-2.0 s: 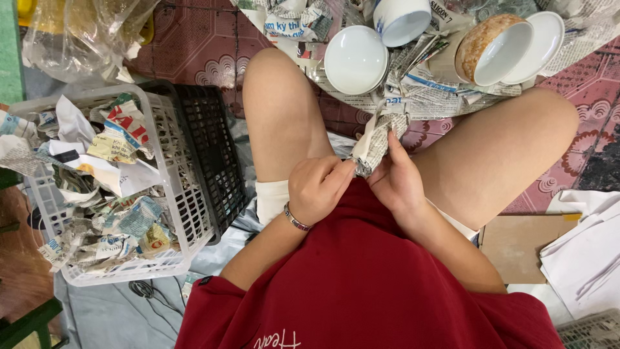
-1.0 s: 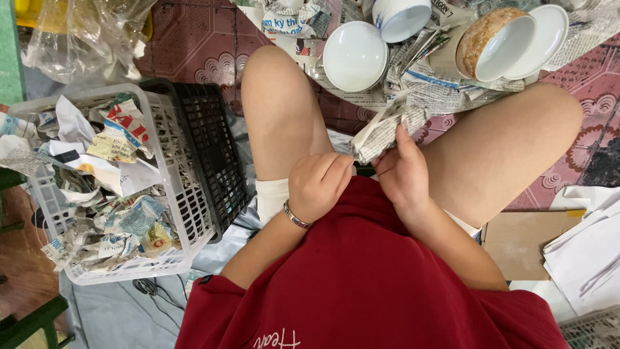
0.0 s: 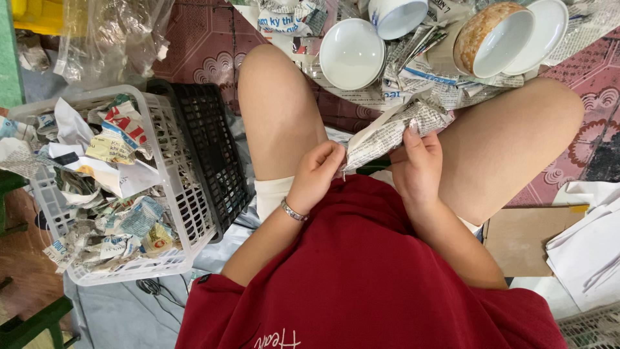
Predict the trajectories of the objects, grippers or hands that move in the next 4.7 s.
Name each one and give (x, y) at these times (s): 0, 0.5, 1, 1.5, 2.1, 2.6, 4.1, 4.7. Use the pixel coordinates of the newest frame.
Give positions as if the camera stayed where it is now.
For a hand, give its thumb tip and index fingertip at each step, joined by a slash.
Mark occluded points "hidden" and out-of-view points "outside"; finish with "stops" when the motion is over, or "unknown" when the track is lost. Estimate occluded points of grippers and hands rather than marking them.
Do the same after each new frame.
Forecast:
newspaper sheet with blue headline: (395, 133) (389, 136) (389, 139) (381, 143) (354, 162) (344, 164) (210, 201) (222, 202)
left hand: (342, 147)/(346, 161) (346, 162)/(344, 164) (340, 161)/(341, 168) (323, 149)/(322, 148) (341, 169)/(324, 183) (314, 193)/(295, 201) (188, 230)/(209, 227) (210, 225)/(227, 218)
right hand: (410, 131)/(406, 116) (406, 132)/(398, 120) (417, 131)/(400, 117) (403, 135)/(395, 119) (378, 150)/(361, 136) (372, 157)/(355, 143) outside (322, 3)/outside

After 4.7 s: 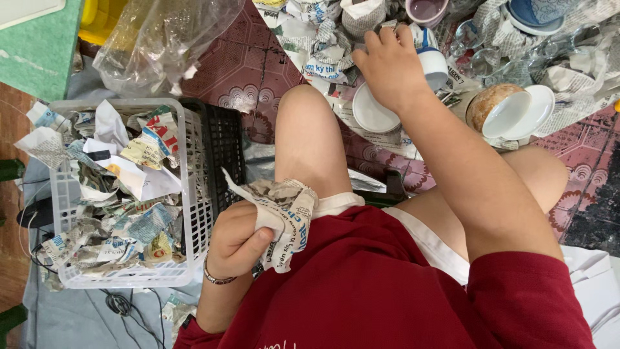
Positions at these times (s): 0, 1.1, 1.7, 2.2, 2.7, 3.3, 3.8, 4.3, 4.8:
newspaper sheet with blue headline: (279, 213) (310, 198) (311, 193) (316, 184) (311, 190) (318, 176) (319, 175) (314, 170) (317, 167)
small clear glass: (361, 53) (368, 77) hidden hidden hidden hidden hidden hidden hidden
left hand: (269, 232)/(279, 229) (299, 228)/(310, 208) (304, 185)/(311, 175) (304, 184)/(301, 168) (291, 185)/(281, 165) (327, 214)/(327, 173) (324, 217)/(336, 194) (298, 202)/(296, 195) (291, 197)/(281, 185)
right hand: (370, 65)/(364, 58) (343, 205)/(324, 197) (349, 173)/(334, 159) (342, 170)/(340, 170) (343, 175)/(351, 157) (354, 221)/(336, 214) (352, 188)/(357, 192) (344, 161)/(341, 159) (358, 160)/(351, 153)

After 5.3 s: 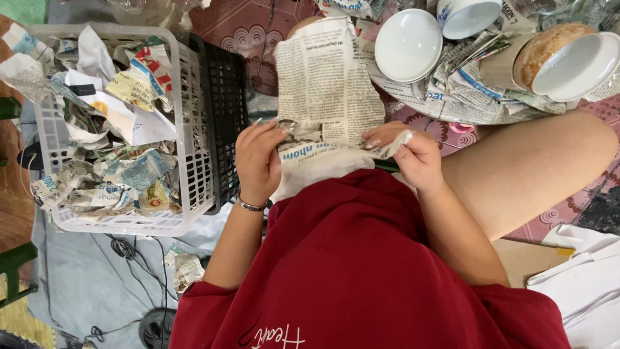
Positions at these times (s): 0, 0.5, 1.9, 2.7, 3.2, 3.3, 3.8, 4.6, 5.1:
newspaper sheet with blue headline: (327, 102) (334, 109) (332, 115) (325, 113) (325, 110) (325, 111) (324, 109) (327, 102) (344, 82)
left hand: (273, 146)/(283, 133) (281, 140)/(277, 128) (296, 145)/(287, 144) (273, 134)/(273, 132) (278, 151)/(284, 164) (277, 150)/(281, 163) (262, 134)/(256, 123) (346, 139)/(345, 102) (343, 135)/(345, 100)
right hand: (393, 147)/(378, 145) (383, 124)/(375, 116) (373, 107)/(370, 107) (364, 101)/(360, 92) (366, 98)/(363, 105) (366, 99)/(363, 107) (367, 97)/(365, 105) (367, 143)/(362, 139) (374, 122)/(371, 113)

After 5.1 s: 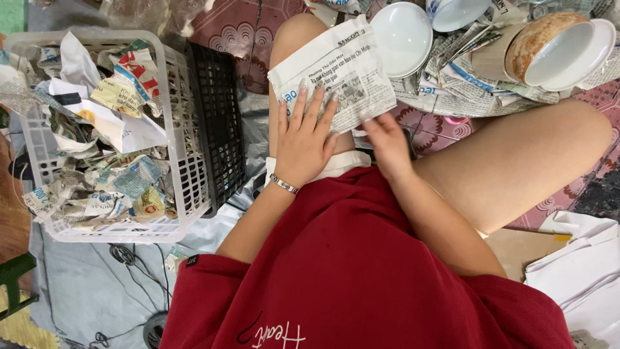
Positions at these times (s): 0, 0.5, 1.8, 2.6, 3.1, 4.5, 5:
newspaper sheet with blue headline: (334, 80) (308, 100) (309, 106) (309, 116) (306, 111) (394, 150) (417, 142)
orange speckled bowl: (548, 49) (548, 49) (548, 49) (548, 49) (548, 49) (548, 49) (554, 67)
left hand: (336, 134)/(335, 99) (333, 138)/(327, 107) (315, 121)/(313, 82) (299, 164)/(308, 137) (294, 122)/(266, 102) (391, 154)/(397, 149) (410, 144)/(417, 136)
right hand: (367, 120)/(363, 110) (339, 141)/(323, 122) (341, 124)/(320, 115) (338, 139)/(329, 130) (318, 102)/(338, 101) (484, 146)/(525, 114) (509, 86)/outside

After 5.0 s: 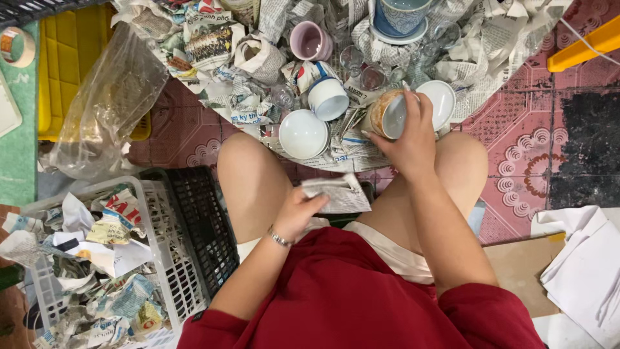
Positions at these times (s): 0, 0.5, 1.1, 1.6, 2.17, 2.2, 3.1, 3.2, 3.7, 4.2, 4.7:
newspaper sheet with blue headline: (331, 192) (354, 112) (364, 114) hidden hidden hidden hidden hidden hidden hidden hidden
orange speckled bowl: (393, 114) (409, 113) (434, 122) (388, 114) (389, 114) (390, 114) (392, 113) stops
beige ribbed cup: (370, 118) (379, 117) (392, 115) hidden hidden hidden hidden hidden hidden hidden hidden
blue and white cup: (327, 98) (327, 98) (327, 98) (322, 87) (320, 89) (320, 89) (310, 88) (311, 88) (310, 91) (325, 94) (339, 98)
crumpled newspaper with red print: hidden hidden hidden hidden hidden hidden (351, 66) (353, 68) (353, 76) (338, 84) (315, 93)
left hand: (326, 195)/(331, 186) (343, 115)/(349, 114) (369, 119)/(360, 122) (356, 106)/(359, 96) (359, 108)/(358, 94) (358, 108)/(357, 93) (334, 114)/(342, 76) (335, 112)/(341, 74) (342, 110)/(338, 70) (337, 118)/(316, 81) (321, 130)/(295, 94)
right hand: (371, 135)/(409, 88) (383, 127)/(434, 88) (397, 130)/(468, 103) (372, 133)/(411, 88) (373, 134)/(411, 88) (373, 134)/(411, 88) (372, 133)/(410, 88) (372, 132)/(410, 88) (373, 132)/(411, 86) (371, 133)/(406, 85) (374, 136)/(406, 91)

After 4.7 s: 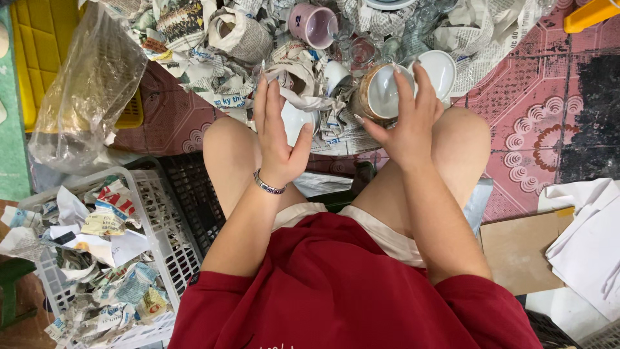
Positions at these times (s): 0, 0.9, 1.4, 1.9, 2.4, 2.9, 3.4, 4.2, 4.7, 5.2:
crumpled newspaper with red print: (295, 82) (286, 177) (290, 179) (294, 198) (302, 214) (305, 197) (299, 193) (301, 197) (307, 209) (297, 200)
small blue square dish: hidden hidden hidden hidden hidden hidden (303, 197) (309, 131) (290, 121) (292, 117)
left hand: (305, 122)/(272, 85) (264, 226)/(246, 175) (265, 218)/(251, 181) (274, 206)/(259, 189) (303, 202)/(307, 178) (277, 184)/(294, 175) (274, 181)/(297, 182) (277, 178)/(305, 173) (283, 192)/(312, 190) (291, 189)/(313, 189)
right hand: (366, 124)/(399, 74) (320, 176)/(319, 154) (323, 180)/(326, 163) (317, 184)/(317, 176) (324, 188)/(315, 176) (332, 168)/(335, 155) (299, 213)/(292, 204) (299, 152)/(298, 142) (285, 146)/(274, 131) (310, 278)/(293, 266)

